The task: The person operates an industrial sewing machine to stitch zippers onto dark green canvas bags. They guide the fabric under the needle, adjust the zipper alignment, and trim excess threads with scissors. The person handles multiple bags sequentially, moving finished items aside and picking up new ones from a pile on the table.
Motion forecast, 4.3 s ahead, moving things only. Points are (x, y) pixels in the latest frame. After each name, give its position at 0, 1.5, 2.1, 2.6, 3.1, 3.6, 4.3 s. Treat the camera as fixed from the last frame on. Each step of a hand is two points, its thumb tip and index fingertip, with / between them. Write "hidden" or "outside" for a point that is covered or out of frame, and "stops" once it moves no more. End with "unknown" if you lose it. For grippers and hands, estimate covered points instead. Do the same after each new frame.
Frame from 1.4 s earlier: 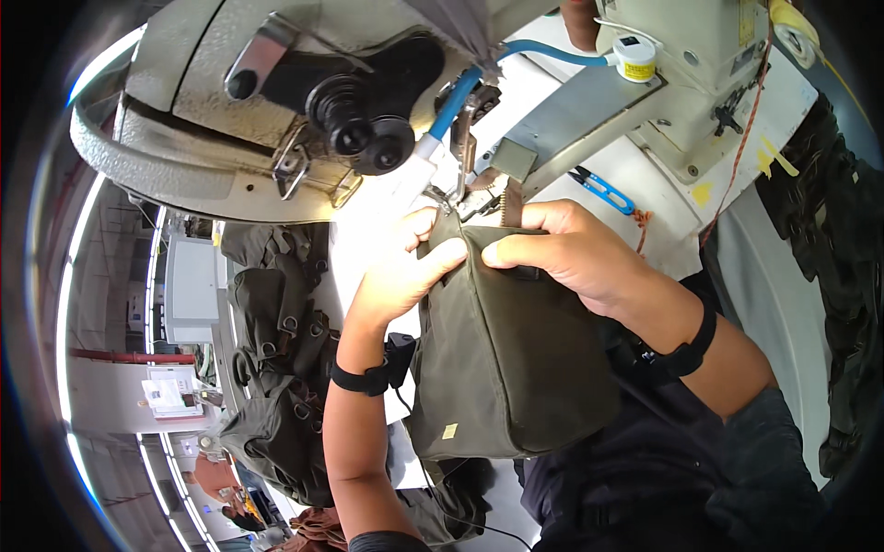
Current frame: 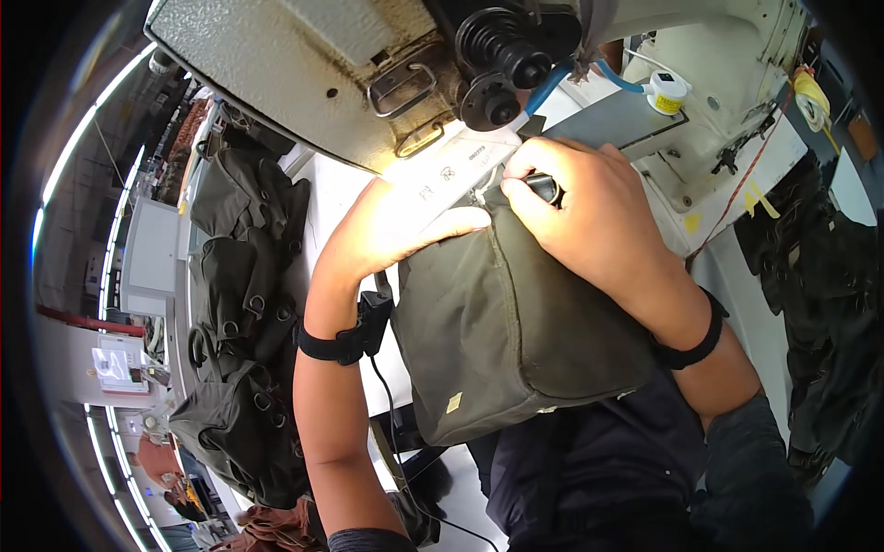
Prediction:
dark green canvas bag with zipper: (511, 324) (493, 314) (436, 280) (387, 268) (434, 276) (415, 276) (422, 285)
left hand: (488, 224)/(489, 151) (474, 218)/(460, 140) (422, 261)/(433, 168) (434, 321)/(440, 243) (469, 322)/(480, 231) (435, 325)/(467, 235) (495, 320)/(474, 226)
right hand: (521, 177)/(528, 181) (508, 197)/(504, 185) (452, 258)/(460, 254) (473, 295)/(501, 285) (519, 265)/(537, 292) (499, 206)/(521, 233) (511, 306)/(507, 303)

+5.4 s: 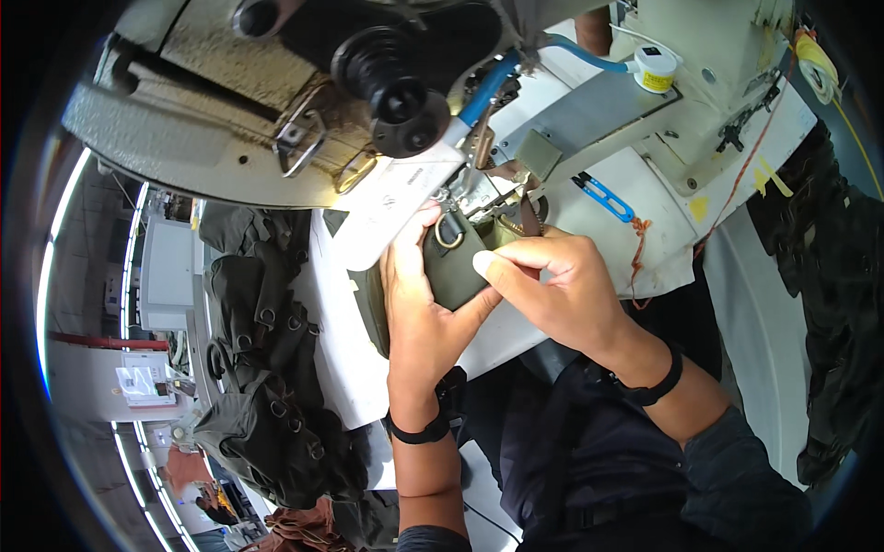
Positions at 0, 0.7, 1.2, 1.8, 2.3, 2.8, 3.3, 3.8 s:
dark green canvas bag with zipper: (428, 269) (409, 257) (412, 264) (414, 273) (425, 262) (418, 256) (408, 246) (398, 239)
left hand: (494, 279)/(433, 211) (464, 254)/(437, 231) (453, 234)/(444, 235) (451, 233)/(445, 231) (444, 227)/(439, 225) (432, 209)/(430, 209) (481, 274)/(466, 232) (448, 267)/(456, 221)
right hand: (486, 266)/(500, 278) (511, 247)/(493, 228) (500, 262)/(500, 259) (500, 253)/(489, 249) (507, 188)/(492, 236) (486, 239)/(488, 248) (498, 253)/(490, 248) (495, 222)/(484, 235)

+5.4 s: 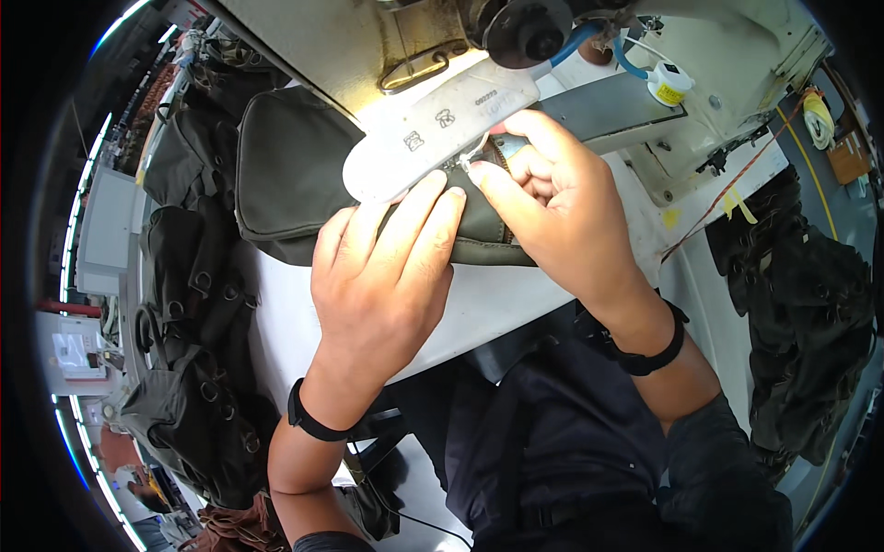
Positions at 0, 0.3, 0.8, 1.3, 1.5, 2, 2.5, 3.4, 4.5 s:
dark green canvas bag with zipper: (352, 186) (355, 189) (352, 190) (366, 190) (412, 189) (428, 177) (446, 160) (439, 158) (423, 165)
left hand: (429, 245)/(452, 199) (425, 263)/(456, 204) (432, 266)/(460, 198) (405, 238)/(450, 198) (416, 263)/(446, 190) (444, 240)/(457, 186) (406, 223)/(446, 193) (423, 228)/(450, 197) (419, 216)/(442, 200)
right hand: (480, 172)/(486, 147) (496, 163)/(484, 163) (497, 159)/(494, 155) (491, 180)/(479, 164) (491, 207)/(483, 176) (496, 165)/(488, 158) (497, 192)/(491, 197) (477, 195)/(486, 226) (469, 201)/(475, 231)

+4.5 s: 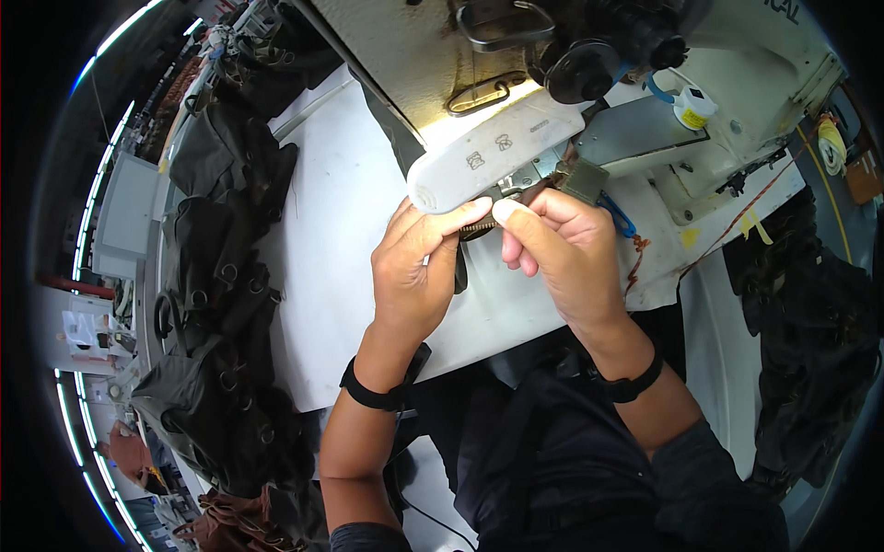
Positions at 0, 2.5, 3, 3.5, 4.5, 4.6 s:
dark green canvas bag with zipper: (463, 172) (395, 80) (341, 176) (353, 211) (345, 244) (346, 245)
blue thread snips: (617, 217) (617, 217) (617, 217) (617, 217) (556, 255) (549, 263)
left hand: (456, 221)/(479, 207) (416, 141)/(428, 120) (401, 247)/(408, 212) (446, 270)/(455, 243) (443, 307)/(468, 266) (444, 307)/(468, 265)

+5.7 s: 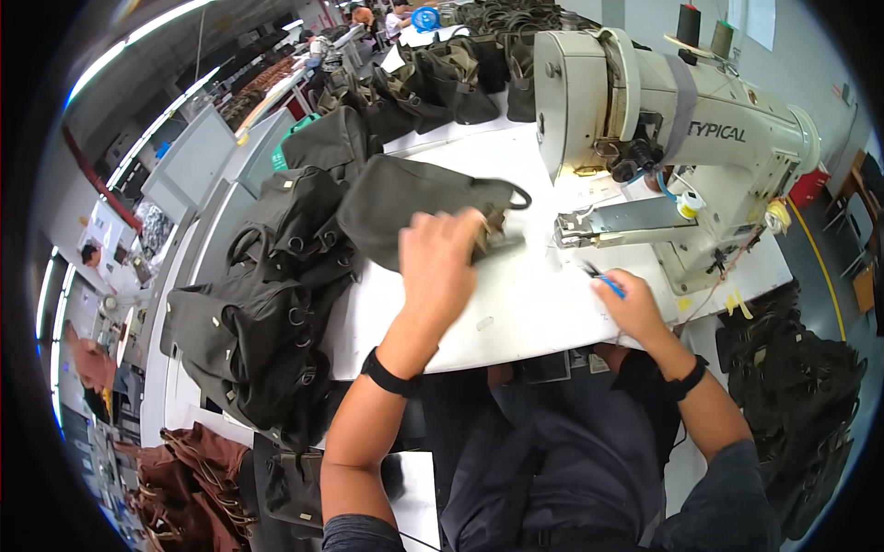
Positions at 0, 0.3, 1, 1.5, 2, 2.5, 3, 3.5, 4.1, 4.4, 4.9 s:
dark green canvas bag with zipper: (414, 210) (431, 258) (429, 262) (434, 237) (438, 231) (462, 240) (441, 138) (447, 91) stops
blue thread snips: (606, 282) (634, 285) (634, 291) (641, 293) (645, 292) (632, 297) (639, 302) (649, 328) (641, 295) (641, 282) (641, 260)
left hand: (451, 254)/(466, 220) (444, 322)/(384, 267) (416, 335)/(395, 314) (348, 313)/(325, 283) (417, 294)/(351, 236) (441, 279)/(401, 224) (413, 146)/(412, 138) (441, 91)/(417, 86) (439, 131)/(421, 117) (595, 326)/(587, 351) (434, 545)/(431, 543)
right hand: (593, 285)/(599, 288) (624, 286)/(627, 287) (624, 295)/(627, 288) (629, 296)/(633, 289) (636, 295)/(637, 287) (625, 297)/(628, 288) (627, 308)/(633, 301) (636, 336)/(643, 334) (633, 299)/(638, 294) (640, 274)/(641, 276) (632, 262)/(632, 266)

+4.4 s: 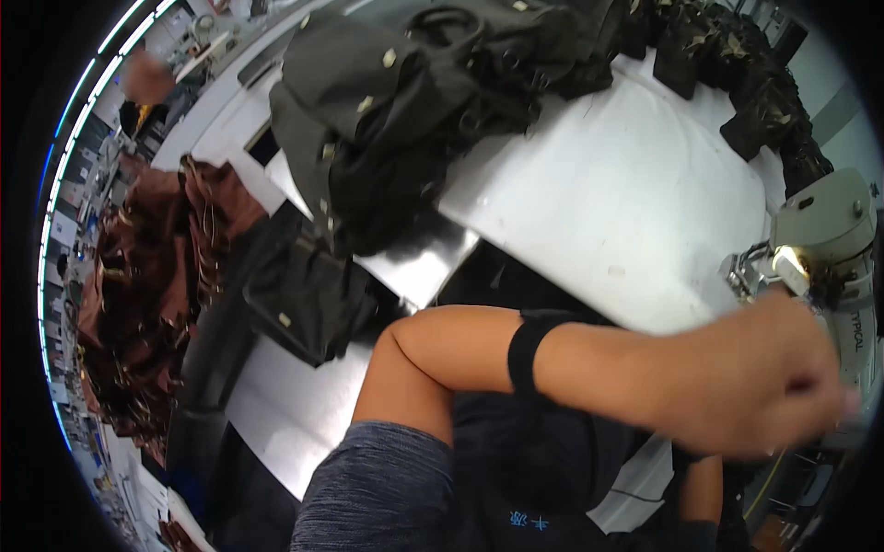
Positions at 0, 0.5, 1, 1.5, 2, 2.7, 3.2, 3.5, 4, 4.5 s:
blue thread snips: (717, 349) (730, 332) (720, 337) (715, 350) (711, 344) (716, 349) (714, 354) (706, 360) (718, 358) (718, 351)
dark green canvas bag: (307, 297) (307, 297) (307, 294) (294, 287) (281, 279) (62, 230) outside outside (587, 35) (603, 43)
left hand: (816, 392)/(782, 398) (478, 473)/(471, 466) (344, 265)/(329, 257) (330, 250)/(325, 251) (325, 250)/(314, 253) unknown
right hand: (718, 341)/(715, 342) (723, 328)/(718, 330) (712, 335)/(709, 335) (710, 346)/(707, 347) (707, 341)/(705, 341) (709, 348)/(707, 344) (708, 349)/(709, 349) (700, 352)/(702, 352) (714, 351)/(715, 349) (714, 347)/(712, 346)

